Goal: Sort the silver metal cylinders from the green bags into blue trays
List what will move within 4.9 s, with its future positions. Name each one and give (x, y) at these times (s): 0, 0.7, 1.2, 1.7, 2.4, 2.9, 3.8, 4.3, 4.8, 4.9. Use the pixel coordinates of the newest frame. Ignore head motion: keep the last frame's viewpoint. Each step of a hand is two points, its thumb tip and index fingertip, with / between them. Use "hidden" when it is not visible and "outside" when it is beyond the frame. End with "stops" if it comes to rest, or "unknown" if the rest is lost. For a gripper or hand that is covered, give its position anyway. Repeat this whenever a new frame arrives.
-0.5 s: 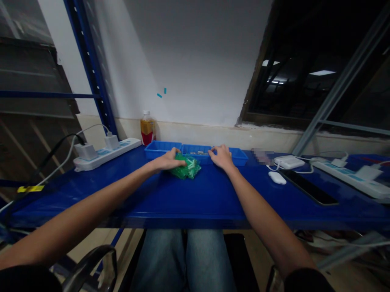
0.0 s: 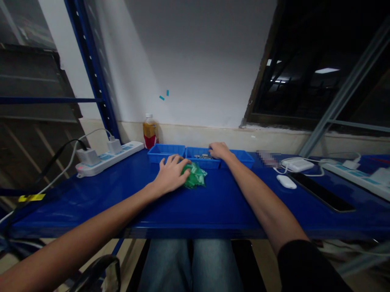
blue plastic tray: (202, 157) (203, 157) (200, 152) (198, 151) (199, 153) (215, 141) (198, 148) stops
blue plastic tray: (240, 159) (240, 159) (240, 159) (240, 159) (240, 159) (240, 159) (240, 159) (235, 152) (228, 144) (221, 143)
batch of long silver cylinders: (202, 156) (205, 158) (202, 163) (206, 177) stops
left hand: (190, 170)/(192, 164) (201, 172)/(194, 165) (200, 169)/(194, 161) (200, 167)/(194, 162) outside (216, 277)/(212, 270) (210, 163)/(206, 167) (193, 164)/(195, 160) (194, 179)/(197, 175) (192, 175)/(194, 173)
right hand: (210, 151)/(210, 151) (216, 149)/(214, 147) (212, 157)/(207, 151) (209, 158)/(201, 153) (210, 157)/(199, 155) (233, 137)/(229, 129) (209, 143)/(211, 142) unknown

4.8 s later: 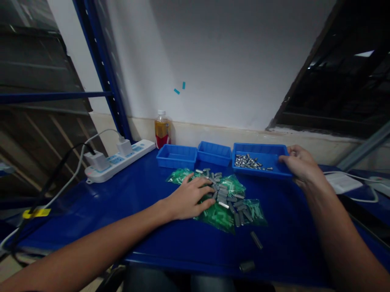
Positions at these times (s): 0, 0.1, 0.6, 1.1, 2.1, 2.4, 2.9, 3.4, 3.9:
blue plastic tray: (261, 161) (252, 159) (227, 153) (219, 154) (255, 166) (263, 168) stops
batch of long silver cylinders: (229, 200) (229, 200) (229, 200) (229, 200) (229, 200) (229, 200) (242, 204) (222, 197) (220, 196)
batch of short silver cylinders: (247, 162) (240, 162) (220, 158) (208, 170) (206, 181) (206, 181) (208, 188) (210, 194) (208, 193)
left hand: (214, 202)/(216, 194) (212, 196)/(213, 191) (204, 178)/(198, 158) (204, 177)/(199, 163) outside/(271, 236) (272, 257)/(266, 222) (240, 199)/(244, 182) (218, 176)/(218, 172) (216, 175)/(216, 175)
right hand: (275, 160)/(282, 153) (270, 160)/(278, 153) (248, 160)/(254, 160) (240, 167)/(247, 175) unknown

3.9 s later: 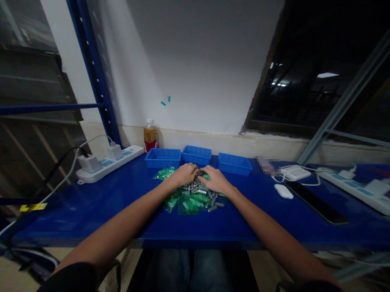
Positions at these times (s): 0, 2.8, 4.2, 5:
right hand: (199, 178)/(199, 172) (195, 170)/(195, 174) (195, 168)/(194, 165) (209, 156)/(210, 157)

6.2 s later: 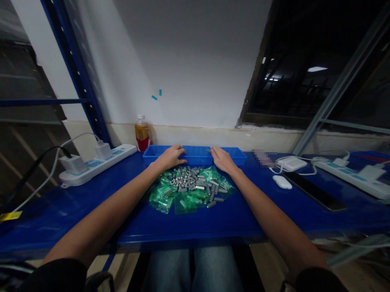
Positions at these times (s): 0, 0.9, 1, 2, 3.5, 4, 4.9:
silver metal cylinder: hidden (194, 157) (194, 158) (180, 152) (197, 158) (194, 159) hidden
left hand: (187, 162)/(186, 155) (194, 161)/(198, 155) (194, 161)/(197, 158) (181, 153)/(181, 152) (193, 158)/(195, 158) (192, 161)/(193, 159) (165, 148)/(160, 148)
right hand: (212, 151)/(211, 156) (198, 157)/(197, 166) (197, 157)/(196, 165) (208, 161)/(211, 152) (196, 162)/(196, 162) stops

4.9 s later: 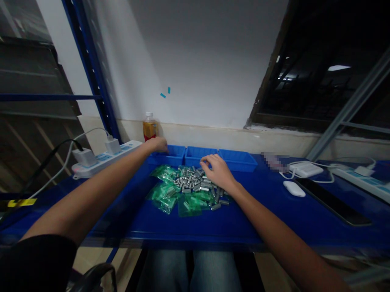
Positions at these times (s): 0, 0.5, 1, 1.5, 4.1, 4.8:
left hand: (171, 147)/(166, 147) (199, 156)/(199, 155) (189, 169)/(194, 169) (189, 170)/(191, 172) (168, 159)/(167, 165) (182, 166)/(181, 168)
right hand: (201, 164)/(201, 164) (204, 163)/(203, 164) (199, 169)/(200, 171) (195, 171)/(195, 170) unknown

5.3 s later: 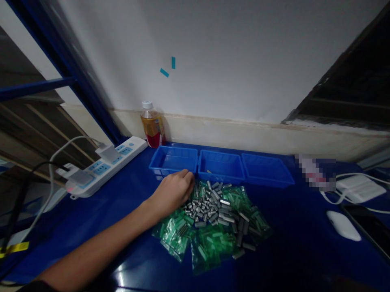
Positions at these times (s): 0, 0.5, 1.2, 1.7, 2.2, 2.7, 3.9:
short silver metal cylinder: hidden (214, 201) (216, 209) (215, 208) hidden hidden hidden
left hand: (192, 183)/(191, 184) (214, 202)/(210, 201) (212, 214)/(218, 211) (213, 211)/(212, 217) (210, 218)/(209, 215) (203, 217)/(204, 216) (203, 196)/(204, 198)

